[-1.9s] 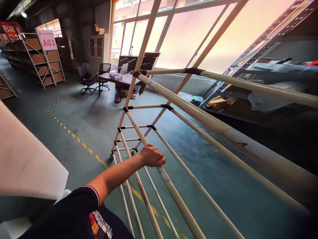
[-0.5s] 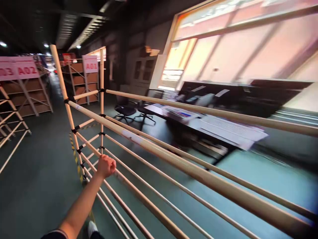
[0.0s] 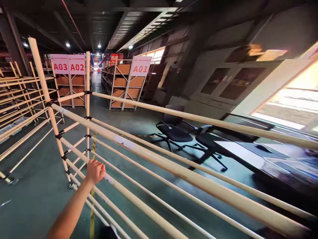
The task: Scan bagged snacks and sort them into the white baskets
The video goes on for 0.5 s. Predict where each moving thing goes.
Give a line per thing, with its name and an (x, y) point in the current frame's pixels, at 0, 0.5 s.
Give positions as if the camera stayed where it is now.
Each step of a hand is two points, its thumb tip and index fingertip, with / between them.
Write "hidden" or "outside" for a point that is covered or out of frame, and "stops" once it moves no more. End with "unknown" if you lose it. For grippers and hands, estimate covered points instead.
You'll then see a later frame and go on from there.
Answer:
empty beige pipe rack cart: (134, 166) (131, 148)
left hand: (103, 164)/(102, 170) (82, 153)/(82, 158)

